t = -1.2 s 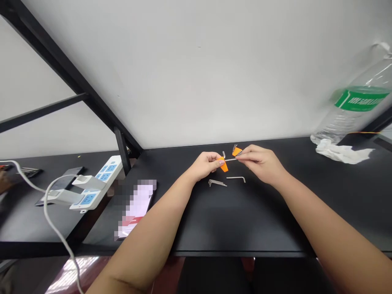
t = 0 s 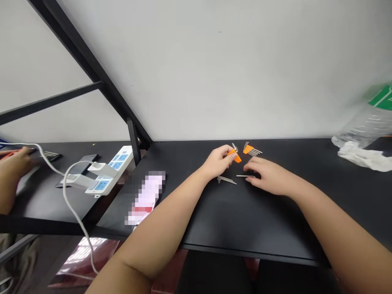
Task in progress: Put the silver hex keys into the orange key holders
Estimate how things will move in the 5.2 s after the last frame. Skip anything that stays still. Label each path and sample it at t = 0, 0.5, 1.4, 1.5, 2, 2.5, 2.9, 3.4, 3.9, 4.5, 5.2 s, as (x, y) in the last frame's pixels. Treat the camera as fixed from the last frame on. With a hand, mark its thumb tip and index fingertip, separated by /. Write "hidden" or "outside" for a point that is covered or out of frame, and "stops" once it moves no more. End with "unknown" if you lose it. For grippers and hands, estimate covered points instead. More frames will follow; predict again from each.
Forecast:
orange key holder: (235, 156) (236, 159) (241, 163) (237, 157) (227, 152) (232, 154) (238, 158) (244, 161) (241, 161) (239, 156) (237, 154)
largest silver hex key: (233, 147) (235, 149) (242, 154) (237, 147) (224, 144) (231, 144) (232, 148) (238, 151) (236, 152) (232, 148) (230, 146)
large silver hex key: (236, 149) (238, 151) (244, 157) (240, 150) (237, 148) (234, 146) (236, 150) (243, 153) (240, 151) (237, 150) (235, 147)
medium silver hex key: (244, 176) (247, 162) (247, 160) (242, 153) hidden hidden hidden hidden hidden hidden hidden
mid-small silver hex key: (227, 179) (227, 179) (227, 179) (227, 179) (229, 182) (243, 159) (245, 155) (253, 152) (247, 155) (243, 152) (239, 149)
small silver hex key: hidden hidden hidden hidden hidden (237, 182) (237, 182) (237, 182) (237, 182) (237, 182) (246, 158)
left hand: (238, 155)/(234, 158) (238, 156)/(236, 160) (245, 161)/(241, 164) (240, 156)/(237, 160) (229, 148)/(228, 152) (235, 153)/(231, 155) (241, 157)/(235, 157) (246, 163)/(242, 163) (246, 162)/(240, 162) (243, 158)/(237, 158) (239, 155)/(236, 155)
right hand: (248, 178)/(246, 176) (256, 165)/(254, 168) (250, 163)/(246, 165) (249, 163)/(246, 159) (238, 184)/(239, 189) (248, 169)/(244, 162) (250, 159)/(250, 160) (252, 156)/(251, 156) (245, 161)/(247, 161) (254, 160)/(246, 158) (249, 171)/(245, 164)

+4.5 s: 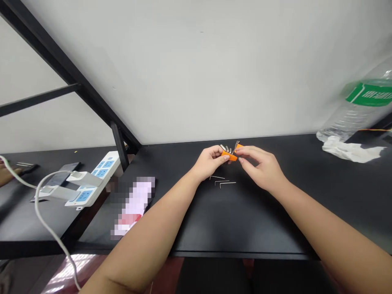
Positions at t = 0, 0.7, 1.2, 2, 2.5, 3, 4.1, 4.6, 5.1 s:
orange key holder: (230, 156) (227, 153) (232, 160) (234, 166) (232, 166) (223, 150) (221, 149) (222, 151) (223, 155)
largest silver hex key: (222, 148) (220, 146) (227, 150) hidden hidden (216, 141) (217, 141) (218, 143) (220, 146)
small silver hex key: (228, 183) (236, 157) (238, 155) (239, 163) (236, 163) hidden hidden hidden hidden
thin silver hex key: (221, 181) (221, 181) (221, 181) (221, 181) (221, 181) (221, 181) (223, 171) (245, 167) (234, 155)
left hand: (232, 157)/(228, 157) (229, 154)/(226, 154) (234, 159)/(232, 159) (236, 165)/(234, 166) (234, 163)/(234, 163) (223, 148)/(222, 149) (228, 153)/(221, 149) (229, 157)/(223, 151) (227, 162)/(224, 154)
right hand: (244, 159)/(236, 157) (240, 170)/(236, 163) (242, 156)/(241, 155) (240, 165)/(240, 164) (243, 151)/(237, 155) (230, 173)/(231, 177) (235, 173)/(235, 178) (253, 173)/(255, 175) (241, 165)/(234, 159)

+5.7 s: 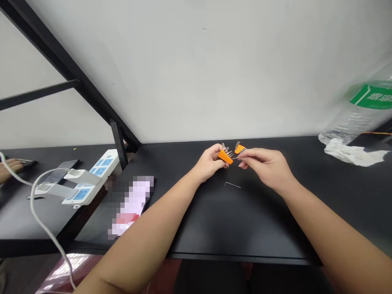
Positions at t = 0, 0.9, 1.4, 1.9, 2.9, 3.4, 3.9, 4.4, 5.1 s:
orange key holder: (225, 157) (229, 161) (227, 156) (220, 149) (224, 154) (228, 155) (226, 156) stops
thinnest silver hex key: (233, 185) (233, 185) (233, 185) (233, 185) (246, 150) (241, 150) (241, 149) (240, 151) (239, 152)
left hand: (227, 164)/(225, 156) (231, 167)/(230, 159) (233, 160)/(229, 154) (228, 150)/(219, 147) (229, 153)/(222, 154) (232, 156)/(225, 157) (229, 156)/(230, 157) (230, 157)/(233, 154) (234, 159)/(232, 159)
right hand: (245, 157)/(240, 157) (247, 160)/(231, 155) (238, 159)/(227, 151) (235, 171)/(229, 167) (247, 148)/(246, 149) (242, 150)/(242, 150) (241, 150)/(241, 153) (246, 147)/(239, 150) (247, 144)/(235, 147)

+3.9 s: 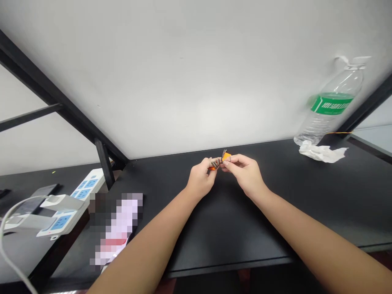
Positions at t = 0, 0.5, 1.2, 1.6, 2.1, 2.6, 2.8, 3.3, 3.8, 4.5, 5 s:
orange key holder: (214, 167) (213, 169) (214, 169) (216, 168) (215, 165) (219, 170) (224, 165) (221, 164) (218, 166) (213, 161) (215, 164)
largest silver hex key: hidden hidden hidden (211, 163) (211, 159) (214, 177) (221, 173) hidden hidden (208, 177) (209, 181)
large silver hex key: hidden hidden hidden hidden hidden (215, 179) (224, 175) hidden hidden hidden (209, 180)
medium silver hex key: hidden hidden hidden hidden hidden (218, 178) (226, 174) (223, 188) (218, 205) stops
mid-small silver hex key: hidden hidden hidden hidden hidden (221, 178) (229, 173) hidden hidden hidden hidden
left hand: (216, 167)/(217, 168) (216, 168)/(219, 165) (221, 169)/(218, 170) (224, 171)/(212, 171) (222, 168)/(216, 165) (221, 164)/(221, 168) (219, 165)/(220, 165) (221, 168)/(224, 166) (221, 165)/(218, 166) (215, 160)/(213, 161) (217, 162)/(214, 164)
right hand: (224, 161)/(226, 164) (228, 158)/(223, 161) (229, 156)/(220, 159) (226, 161)/(219, 163) (223, 163)/(221, 163) (221, 167)/(220, 162) (227, 161)/(228, 160) (226, 162)/(225, 167) (220, 168)/(219, 171) (221, 169)/(221, 167) (223, 167)/(222, 164)

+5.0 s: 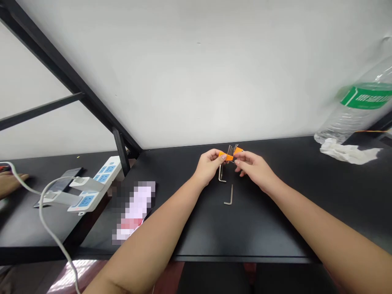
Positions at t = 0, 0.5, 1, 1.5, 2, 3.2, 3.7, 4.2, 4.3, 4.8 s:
orange key holder: (226, 157) (229, 160) (225, 157) (223, 156) (231, 158) (220, 155) (219, 155) (217, 155) (219, 155) (226, 161)
largest silver hex key: (220, 174) (219, 179) (219, 179) (219, 179) (219, 179) (219, 179) (218, 182) (239, 160) (240, 157) (238, 159)
left hand: (229, 156)/(226, 157) (232, 158)/(231, 160) (229, 156)/(228, 158) (228, 156)/(227, 157) (232, 158)/(230, 158) (220, 150)/(221, 148) (219, 150)/(220, 148) (221, 154)/(222, 149) (224, 157)/(225, 149) (230, 162)/(232, 161)
right hand: (234, 161)/(233, 157) (237, 159)/(229, 151) (231, 171)/(225, 150) (234, 169)/(225, 155) (228, 164)/(224, 160) (225, 184)/(226, 185) (232, 188)/(231, 190) (243, 157)/(241, 155) stops

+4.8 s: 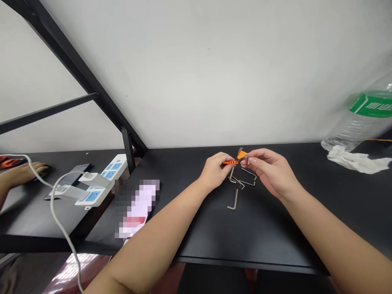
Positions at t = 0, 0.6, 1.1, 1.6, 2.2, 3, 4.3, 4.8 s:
orange key holder: (230, 163) (232, 166) (231, 164) (226, 156) (218, 152) (220, 150) (230, 158) (231, 163)
largest silver hex key: (243, 161) (245, 161) (245, 160) (234, 158) (222, 157) (227, 154) (235, 165) (233, 171)
large silver hex key: (232, 174) (232, 174) (232, 174) (232, 174) (232, 174) hidden (239, 159) (238, 168)
left hand: (235, 163)/(236, 163) (236, 168)/(239, 168) (239, 169)/(238, 167) (235, 161)/(229, 154) (223, 151)/(220, 150) (222, 150)/(216, 149) (232, 156)/(231, 154) (235, 160)/(236, 158)
right hand: (250, 158)/(249, 156) (253, 158)/(251, 156) (252, 158)/(251, 157) (240, 162)/(240, 157) (239, 180)/(238, 185) (232, 181)/(231, 186) (251, 161)/(240, 163) (248, 168)/(234, 173)

